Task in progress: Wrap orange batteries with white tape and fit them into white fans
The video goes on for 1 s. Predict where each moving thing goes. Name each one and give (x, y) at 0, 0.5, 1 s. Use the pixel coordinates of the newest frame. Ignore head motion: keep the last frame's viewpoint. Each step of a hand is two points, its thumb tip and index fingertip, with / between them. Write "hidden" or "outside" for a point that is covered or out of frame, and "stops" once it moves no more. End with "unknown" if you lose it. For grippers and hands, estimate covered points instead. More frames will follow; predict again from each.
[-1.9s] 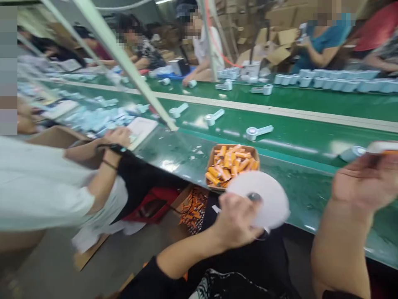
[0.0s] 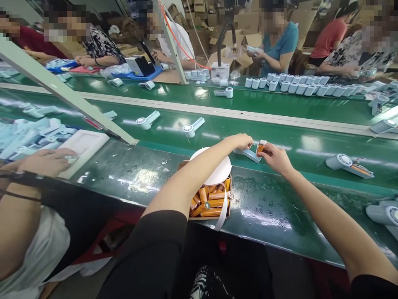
left hand: (245, 150)/(247, 151) (251, 142)/(250, 149) (249, 158)/(255, 147)

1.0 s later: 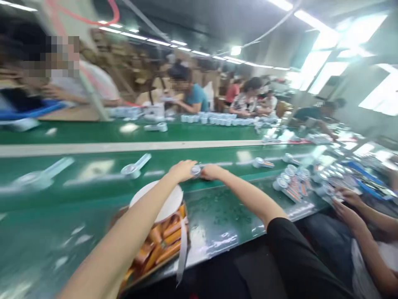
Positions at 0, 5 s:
white tape roll: (157, 199) (154, 240)
white handheld fan: (197, 170) (245, 170)
left hand: (200, 176)/(203, 165) (166, 271)/(174, 250)
right hand: (217, 166)/(221, 163) (203, 247)/(214, 219)

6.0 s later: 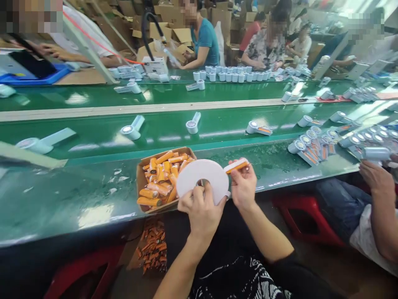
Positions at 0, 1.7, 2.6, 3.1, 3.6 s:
white tape roll: (203, 183) (172, 180) stops
orange battery: (237, 167) (239, 128) (229, 135) (226, 126) (237, 118)
white handheld fan: (193, 124) (222, 138) (222, 136) (217, 130) (227, 126)
left hand: (223, 195)/(211, 182) (217, 139)/(215, 139) (223, 130)/(222, 130) (222, 125)/(217, 123) (199, 92)/(198, 102)
right hand: (234, 168)/(243, 161) (234, 131)/(234, 126) (228, 137)/(226, 133) (227, 141)/(226, 134) (228, 174)/(225, 172)

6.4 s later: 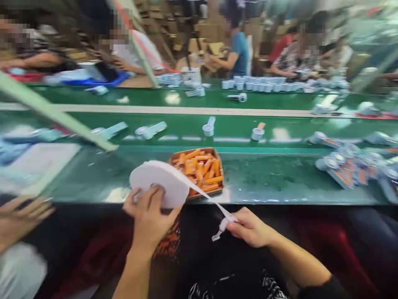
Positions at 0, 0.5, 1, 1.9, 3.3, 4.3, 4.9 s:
white tape roll: (159, 185) (151, 193) (143, 201) (180, 195) (200, 172) (200, 172) (194, 174)
orange battery: hidden hidden (201, 181) (214, 179) (289, 175) (251, 139) (249, 137)
white handheld fan: (209, 126) (209, 126) (209, 126) (209, 126) (232, 121) (244, 139) (243, 134)
right hand: (224, 224)/(219, 233) (216, 253)/(218, 241) (196, 186)/(207, 185) (208, 185)/(215, 185) (286, 179)/(291, 170) (250, 143)/(247, 137) (247, 140)/(246, 139)

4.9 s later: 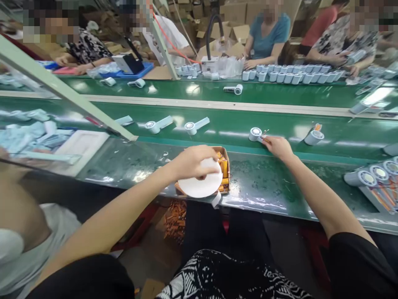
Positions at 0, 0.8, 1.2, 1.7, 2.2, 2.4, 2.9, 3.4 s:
white tape roll: (201, 176) (189, 189) (182, 189) (189, 195) (195, 188) (198, 188) (203, 178) (199, 190)
orange battery: (265, 140) (287, 144) stops
orange battery: hidden hidden (219, 175) (229, 177) (223, 191) (232, 181) (303, 162) (303, 177)
white handheld fan: (259, 135) (278, 140) stops
white handheld fan: (197, 125) (197, 125) (197, 125) (197, 125) (197, 125) (197, 125) (197, 125) (219, 126)
left hand: (219, 170)/(217, 164) (190, 212)/(189, 195) (182, 209)/(178, 199) (189, 216)/(187, 206) (190, 210)/(197, 202) (209, 204)/(203, 196) (208, 208)/(204, 188) (220, 135)/(218, 132)
right hand: (263, 142)/(262, 140) (211, 212)/(215, 217) (214, 183)/(217, 179) (230, 186)/(231, 176) (220, 202)/(218, 185) (222, 189)/(229, 176) (297, 165)/(314, 157) (298, 177)/(310, 169)

